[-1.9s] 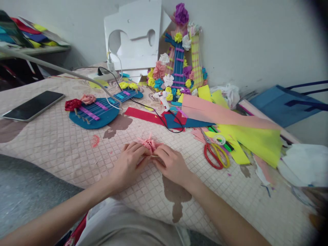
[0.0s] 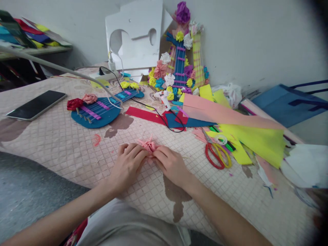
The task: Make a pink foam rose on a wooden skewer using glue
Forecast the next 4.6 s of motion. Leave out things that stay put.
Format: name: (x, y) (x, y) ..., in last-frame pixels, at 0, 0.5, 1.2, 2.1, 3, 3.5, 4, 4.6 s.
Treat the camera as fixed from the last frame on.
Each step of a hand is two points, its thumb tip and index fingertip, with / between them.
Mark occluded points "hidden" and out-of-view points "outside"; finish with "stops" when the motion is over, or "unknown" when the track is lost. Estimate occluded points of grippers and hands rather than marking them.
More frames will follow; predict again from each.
pink paper rose: (150, 147) (150, 149) (150, 150) (150, 151) (149, 150) (147, 153) (145, 155) (144, 155)
wooden skewer: hidden hidden hidden (156, 156) (159, 153) (150, 158) (147, 161) (146, 161)
left hand: (147, 158)/(150, 157) (147, 158)/(149, 157) (146, 158)/(148, 158) (146, 156)/(147, 157) (145, 156)/(145, 157) (143, 159)/(142, 161) (143, 161)/(143, 162) (142, 162)/(143, 164)
right hand: (154, 159)/(153, 159) (155, 158)/(153, 158) (157, 156)/(154, 157) (156, 157)/(153, 156) (151, 166)/(152, 169) (153, 160)/(150, 156) (151, 161)/(148, 160) (149, 161)/(147, 162)

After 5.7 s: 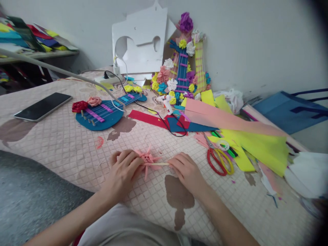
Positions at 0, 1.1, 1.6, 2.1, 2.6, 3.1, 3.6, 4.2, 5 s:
pink paper rose: (148, 159) (144, 154) (143, 154) (144, 153) (143, 152) (142, 151) stops
wooden skewer: (162, 164) (197, 150) (193, 144) (188, 138) stops
white hot glue gun: (166, 102) (166, 102) (163, 100) (186, 117) (167, 149) (162, 149) (161, 151) (163, 150) (167, 149)
left hand: (144, 164)/(145, 166) (138, 158)/(142, 158) (140, 159)/(142, 159) (138, 158)/(142, 159) (136, 157)/(142, 159) (135, 157)/(141, 159) (135, 157)/(142, 159) (136, 156)/(142, 157) (138, 154)/(139, 153)
right hand: (172, 164)/(168, 166) (184, 125)/(183, 123) (164, 107)/(166, 108) (185, 131)/(187, 136) (173, 162)/(179, 162) stops

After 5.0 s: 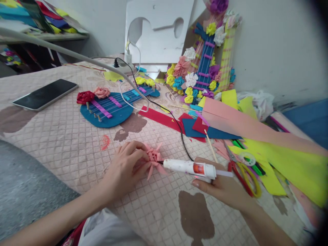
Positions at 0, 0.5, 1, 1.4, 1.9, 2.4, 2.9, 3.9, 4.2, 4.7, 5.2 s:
white hot glue gun: (192, 168) (196, 165) (196, 107) (179, 100) stops
left hand: (149, 162)/(150, 162) (149, 157)/(148, 148) (147, 157)/(150, 146) (147, 158)/(150, 146) (148, 157)/(150, 146) (150, 157)/(151, 146) (149, 156)/(151, 146) (150, 157)/(152, 147) (150, 158)/(152, 147) (148, 158)/(152, 148) (151, 157)/(155, 146)
right hand: (191, 179)/(199, 180) (193, 177)/(194, 174) (191, 115)/(191, 116) (174, 106)/(176, 104) (186, 108)/(189, 102) (161, 154)/(162, 136) (157, 159)/(157, 139) (155, 156)/(156, 157) (156, 156)/(158, 162) (185, 127)/(186, 129) (182, 155)/(182, 149)

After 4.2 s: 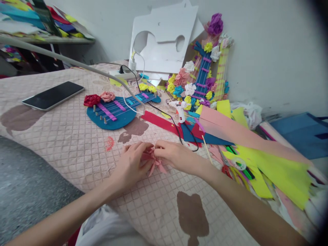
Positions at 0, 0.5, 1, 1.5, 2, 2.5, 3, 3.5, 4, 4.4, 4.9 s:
pink paper rose: (154, 157) (157, 158) (158, 158) (171, 155) (175, 156) stops
wooden skewer: (208, 152) (208, 152) (208, 152) (208, 152) (208, 152) (208, 152) (208, 152) (208, 152) (211, 150) (219, 157) (197, 161)
left hand: (151, 160)/(154, 150) (150, 159)/(154, 150) (152, 159)/(157, 148) (165, 155)/(171, 146) (171, 155)/(176, 145) (172, 154)/(176, 147) (170, 149)/(175, 144) (170, 150)/(171, 146) (166, 146)/(166, 149) (167, 140)/(167, 138) (168, 163)/(162, 164)
right hand: (158, 158)/(159, 164) (185, 132)/(185, 134) (181, 158)/(181, 152) (181, 160)/(180, 164) (182, 168)/(177, 163) (181, 168)/(175, 162) (186, 168)/(183, 159) (188, 166)/(184, 165) (210, 154)/(213, 151) (216, 155)/(217, 156) (198, 166)/(191, 162)

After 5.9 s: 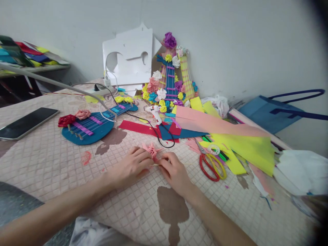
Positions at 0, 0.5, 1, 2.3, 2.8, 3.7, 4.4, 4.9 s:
left hand: (149, 168)/(154, 167) (140, 162)/(145, 164) (146, 169)/(152, 165) (151, 167)/(152, 167) (148, 161)/(151, 159) (148, 162)/(149, 163) stops
right hand: (161, 166)/(156, 164) (164, 165)/(158, 163) (163, 165)/(159, 164) (154, 168)/(152, 166) (158, 163)/(152, 162) (154, 164)/(152, 163) stops

